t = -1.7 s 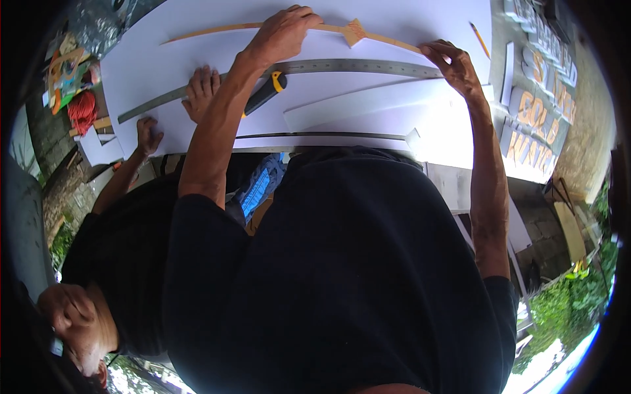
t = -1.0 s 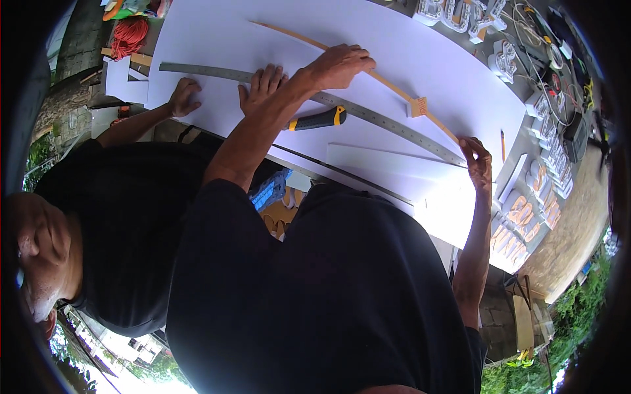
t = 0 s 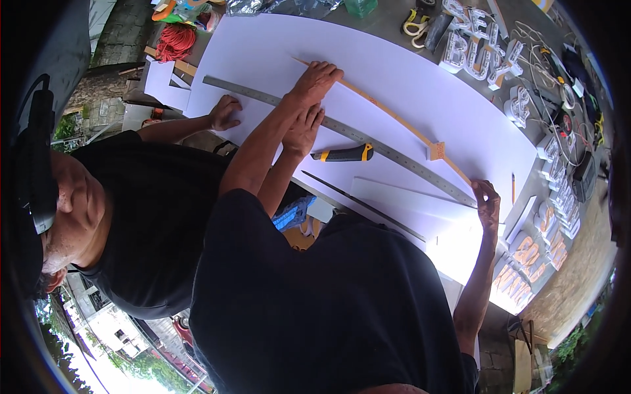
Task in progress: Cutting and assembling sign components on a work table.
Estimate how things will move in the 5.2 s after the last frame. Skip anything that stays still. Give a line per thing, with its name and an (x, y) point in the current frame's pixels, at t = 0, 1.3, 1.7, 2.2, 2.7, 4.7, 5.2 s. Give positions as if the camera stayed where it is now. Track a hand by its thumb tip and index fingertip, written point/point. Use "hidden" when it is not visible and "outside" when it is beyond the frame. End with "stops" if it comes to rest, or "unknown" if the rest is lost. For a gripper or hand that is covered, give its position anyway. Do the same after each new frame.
left hand: (326, 80)/(338, 75) (295, 59)/(314, 40) (286, 117)/(318, 121) (315, 111)/(310, 95) (301, 107)/(302, 92) (287, 118)/(294, 104) (472, 189)/(468, 192)
right hand: (474, 183)/(472, 182) (503, 197)/(493, 189) (432, 251)/(427, 254) (431, 253)/(429, 253) (442, 253)/(441, 250) (440, 258)/(438, 254) (478, 239)/(476, 236)

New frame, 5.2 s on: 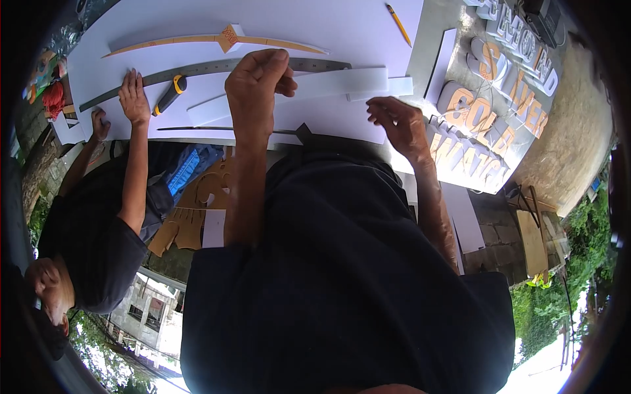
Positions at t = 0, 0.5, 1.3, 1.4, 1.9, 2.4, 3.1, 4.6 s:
long orange-faced foam ornament with diamond center: (227, 38) (227, 38) (213, 42) (210, 44) (188, 36) (201, 40) (147, 46) (169, 67)
left hand: (285, 53)/(291, 59) (289, 30)/(284, 50) (269, 39)/(272, 49) (267, 41)/(270, 50) (235, 39)/(241, 43) (193, 30)/(189, 32) (179, 50)/(168, 53) (300, 140)/(307, 116)
right hand: (373, 108)/(370, 104) (396, 45)/(396, 42) (336, 55)/(335, 44) (327, 50)/(328, 41) (323, 40)/(326, 38) (317, 61)/(319, 61) (390, 58)/(391, 53) (322, 142)/(311, 102)

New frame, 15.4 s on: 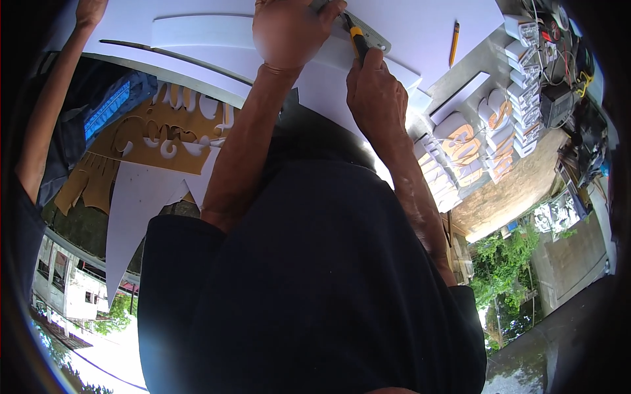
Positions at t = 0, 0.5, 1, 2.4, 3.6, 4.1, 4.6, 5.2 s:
black and yellow utility knife: (359, 42) (356, 45) (356, 46) (365, 58) (358, 38) (359, 50) (371, 7) (365, 2)
long steel ruler: (369, 36) (369, 36) (369, 36) (369, 36) (369, 36) (369, 36) (342, 16) (337, 14)
right hand: (354, 64)/(367, 69) (352, 68)/(363, 72) (352, 70)/(364, 75) (361, 79)/(373, 85) (355, 61)/(368, 63) (355, 73)/(369, 77) (350, 28)/(381, 24) (346, 18)/(377, 15)

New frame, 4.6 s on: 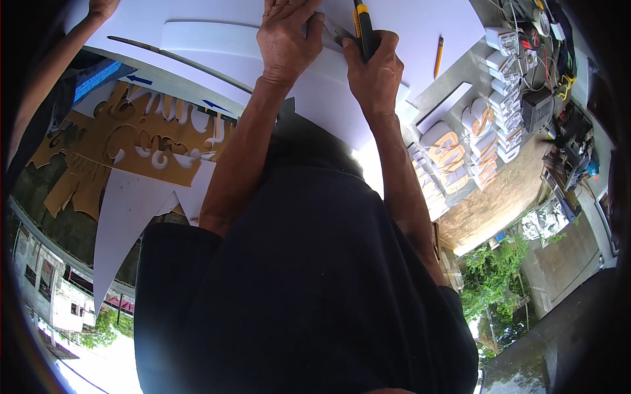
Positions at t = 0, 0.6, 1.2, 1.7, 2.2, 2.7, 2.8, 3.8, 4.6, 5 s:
black and yellow utility knife: (364, 24) (358, 19) (365, 55) (359, 51) (358, 50) (357, 49) (357, 49) (357, 51) (359, 57) (364, 60)
right hand: (344, 42)/(372, 40) (340, 34)/(368, 31) (363, 69)/(373, 64) (360, 64)/(372, 64) (360, 64)/(371, 62) (359, 64)/(371, 63) (358, 65)/(371, 62) (357, 65)/(370, 62) (360, 71)/(371, 73) (367, 75)/(377, 76)

